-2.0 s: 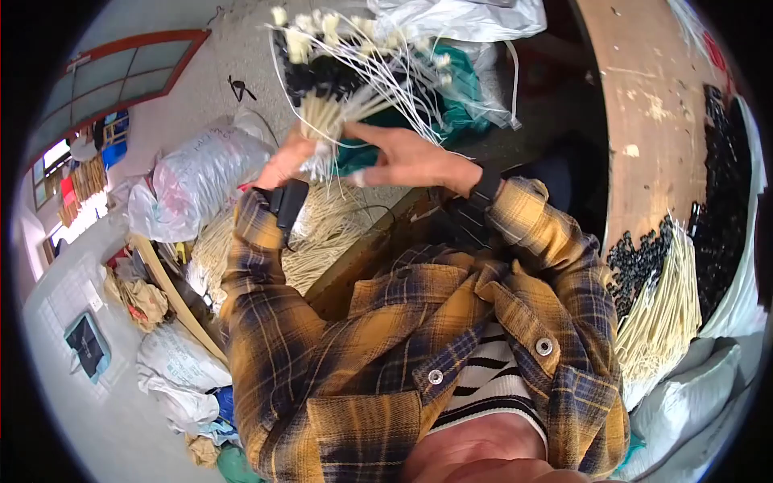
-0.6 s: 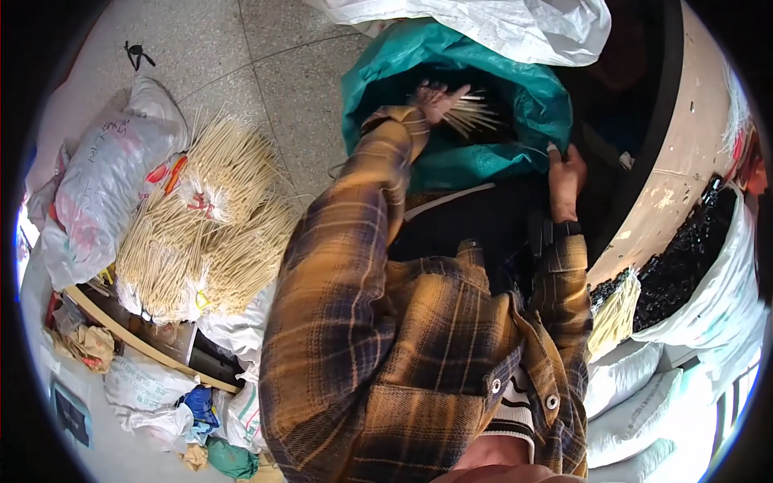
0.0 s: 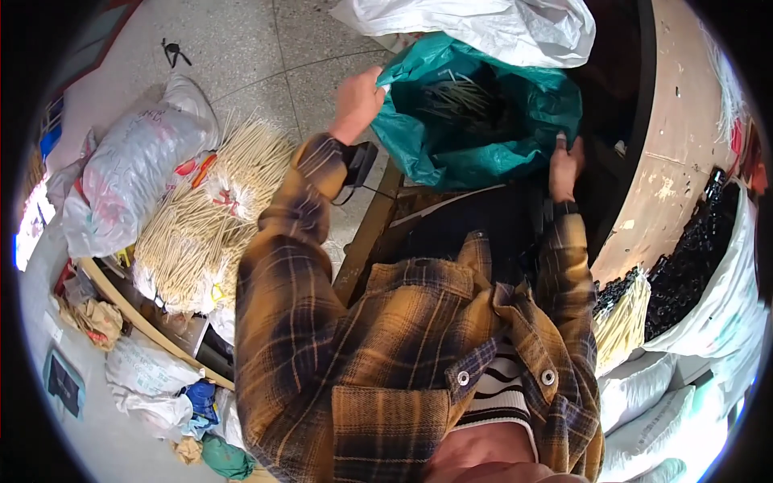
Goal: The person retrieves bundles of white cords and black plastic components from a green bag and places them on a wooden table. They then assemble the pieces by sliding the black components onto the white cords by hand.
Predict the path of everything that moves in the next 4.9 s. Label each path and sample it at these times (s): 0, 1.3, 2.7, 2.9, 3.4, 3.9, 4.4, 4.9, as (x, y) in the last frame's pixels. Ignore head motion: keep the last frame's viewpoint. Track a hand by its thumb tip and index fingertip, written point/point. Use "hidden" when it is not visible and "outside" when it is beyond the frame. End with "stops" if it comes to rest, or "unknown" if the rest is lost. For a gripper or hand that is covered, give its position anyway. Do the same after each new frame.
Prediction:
green woven bag: (476, 111) (400, 126) (354, 122) (416, 98) (408, 96) (412, 95) (439, 77) (419, 104)
left hand: (386, 90)/(379, 76) (273, 116)/(275, 102) (361, 114)/(365, 111) (432, 158)/(435, 146) (454, 133)/(447, 128) (457, 93)/(454, 85) (438, 103)/(439, 93) (394, 111)/(397, 94)
right hand: (558, 133)/(566, 135) (514, 130)/(510, 119) (485, 136)/(490, 135) (532, 140)/(535, 140) (530, 140)/(533, 137) (521, 156)/(524, 149) (495, 165)/(496, 147) (490, 140)/(493, 134)

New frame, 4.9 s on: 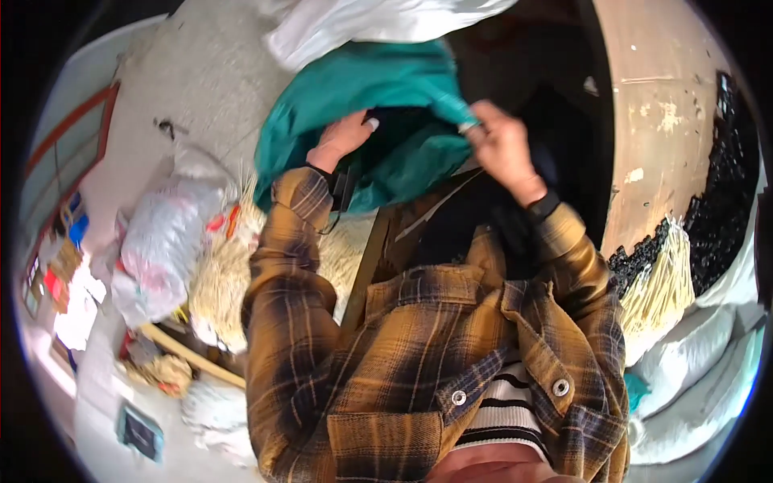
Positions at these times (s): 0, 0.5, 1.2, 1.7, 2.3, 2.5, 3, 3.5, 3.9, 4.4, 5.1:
green woven bag: (365, 121) (391, 114) (417, 95) (362, 122) (341, 138) (361, 124) (360, 111) (360, 127) (363, 103) stops
left hand: (372, 121)/(370, 103) (300, 152)/(288, 157) (330, 130)/(325, 126) (258, 167)/(247, 165) (365, 161)/(356, 138) (387, 171)/(383, 160) (324, 108)/(300, 85) (334, 129)/(346, 125) (650, 202)/(668, 197) (712, 112)/(726, 98) (459, 148)/(466, 139)
right hand: (466, 124)/(466, 117) (510, 106)/(509, 105) (495, 125)/(494, 124) (484, 123)/(487, 124) (363, 134)/(341, 82) (390, 62)/(397, 53) (394, 178)/(357, 152) (469, 201)/(462, 195) (609, 318)/(619, 298) (598, 321)/(605, 309) (508, 282)/(509, 275)

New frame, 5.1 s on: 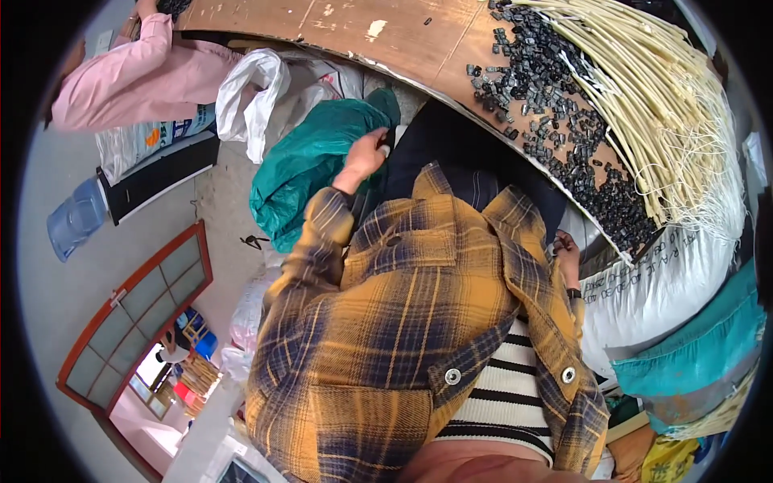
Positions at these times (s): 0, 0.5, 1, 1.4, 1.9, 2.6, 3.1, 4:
cream stick with white cord: hidden hidden hidden hidden hidden (555, 48) (567, 81) (471, 48)
black plastic tube fitting: hidden hidden hidden hidden hidden (491, 9) (523, 51) (511, 55)
left hand: (384, 143)/(387, 134) (392, 151)/(399, 144) (393, 140)/(397, 134) (401, 120)/(408, 110) (498, 73)/(527, 70) (480, 19)/(511, 6) (524, 39)/(536, 46) (491, 56)/(520, 45)
right hand: (556, 239)/(553, 231) (536, 252)/(541, 243) (546, 246)/(548, 241) (565, 250)/(566, 243) (629, 133)/(633, 125) (582, 92)/(581, 73) (594, 112)/(596, 66) (562, 88)/(562, 79)

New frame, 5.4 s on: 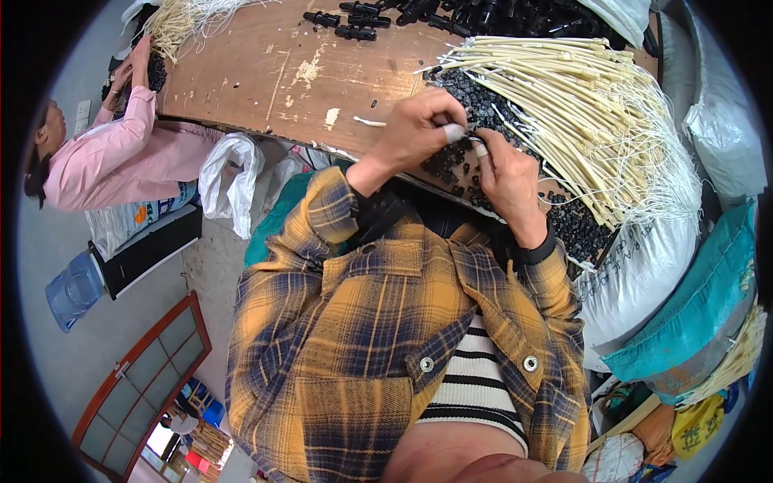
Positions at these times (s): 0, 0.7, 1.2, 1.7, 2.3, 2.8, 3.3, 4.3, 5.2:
cream stick with white cord: (420, 128) (413, 151) (428, 156) (447, 136) (435, 120) (440, 138) (410, 124) hidden (286, 96)
black plastic tube fitting: (465, 134) (468, 147) (470, 155) (479, 143) (479, 132) (488, 144) (428, 111) (299, 66) (299, 66)
black plastic tube fitting: (355, 33) (355, 33) (355, 33) (355, 33) (355, 33) (355, 33) (355, 33) (355, 31) (426, 110)
small black plastic clip: hidden hidden (375, 102) (471, 119) (482, 130) hidden hidden hidden hidden
left hand: (457, 142)/(461, 125) (462, 143)/(470, 139) (368, 92)/(371, 85) (464, 114)/(476, 105) (479, 135)/(481, 127) (478, 149)/(493, 134) (476, 140)/(469, 142) (356, 39)/(349, 17) (428, 116)/(448, 95)
right hand: (479, 144)/(479, 131) (472, 149)/(470, 138) (486, 150)/(480, 147) (496, 136)/(488, 132) (489, 137)/(492, 129) (523, 148)/(514, 125) (489, 150)/(493, 131) (634, 417)/(598, 469) (560, 178)/(560, 170)

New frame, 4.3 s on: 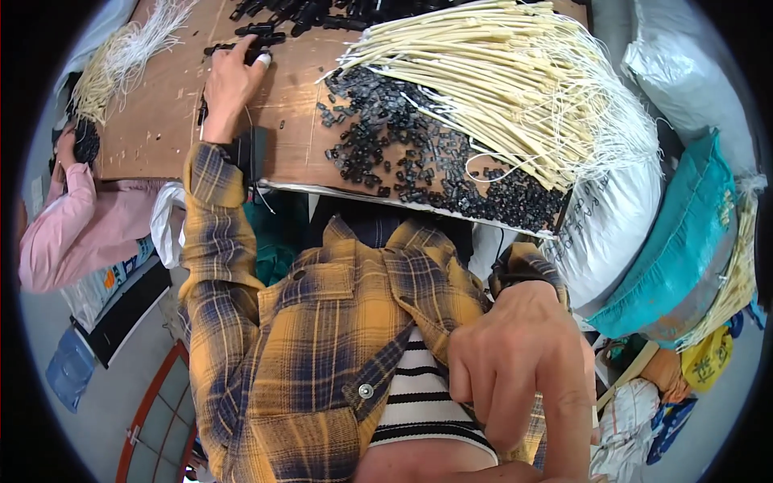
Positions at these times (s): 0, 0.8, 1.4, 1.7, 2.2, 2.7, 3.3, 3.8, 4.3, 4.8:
cream stick with white cord: hidden hidden (406, 96) (405, 109) (393, 104) (388, 87) (333, 137) (333, 146) (361, 155) (334, 151)
black plastic tube fitting: (255, 53) (332, 117) (330, 94) (325, 91) (347, 119) (358, 113) (376, 137) (385, 144) (393, 152) hidden
left hand: (260, 60)/(250, 39) (340, 121)/(356, 94) (335, 105)/(359, 78) (333, 102)/(355, 73) (360, 131)/(358, 107) (376, 123)/(382, 113) (360, 138)/(383, 116) (365, 143)/(377, 130) (316, 94)/(331, 77) (407, 143)/(430, 134)
right hand: (599, 427)/outside (478, 157)/(475, 148) (460, 125)/(455, 105) (463, 150)/(458, 135) (452, 121)/(457, 142) (393, 151)/(395, 131) (402, 138)/(401, 130) (392, 140)/(392, 129) (413, 139)/(410, 138) (409, 132)/(397, 128)

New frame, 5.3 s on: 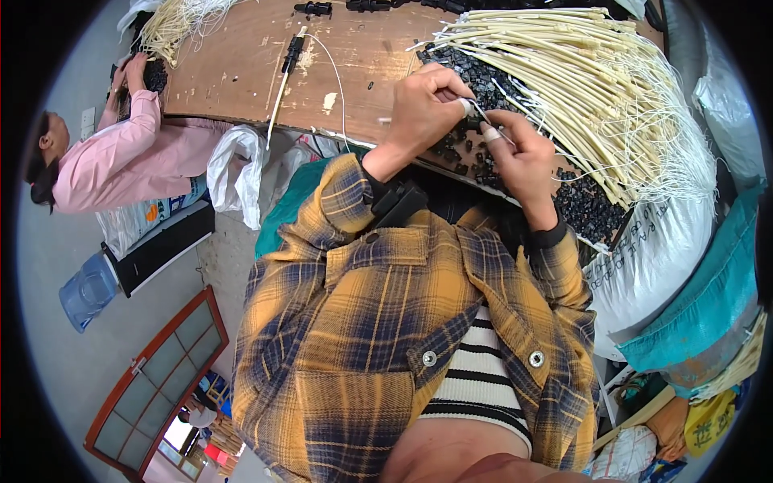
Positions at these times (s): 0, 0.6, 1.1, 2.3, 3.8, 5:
cream stick with white cord: (435, 120) (433, 117) (403, 114) hidden (286, 87) (286, 87)
black plastic tube fitting: hidden (464, 113) (462, 111) hidden (296, 54) (296, 54)
black plastic tube fitting: (313, 8) hidden hidden (317, 14) hidden (464, 115)
cream stick with white cord: hidden hidden hidden (524, 109) (418, 90) (404, 104)
left hand: (462, 104)/(472, 90) (463, 119)/(478, 104) (460, 118)/(472, 103) (311, 18)/(317, 2) (478, 122)/(484, 113) (444, 112)/(471, 100)
right hand: (487, 127)/(489, 117) (500, 137)/(484, 111) (479, 124)/(476, 101) (551, 131)/(553, 120) (504, 131)/(508, 126) (485, 120)/(484, 112)

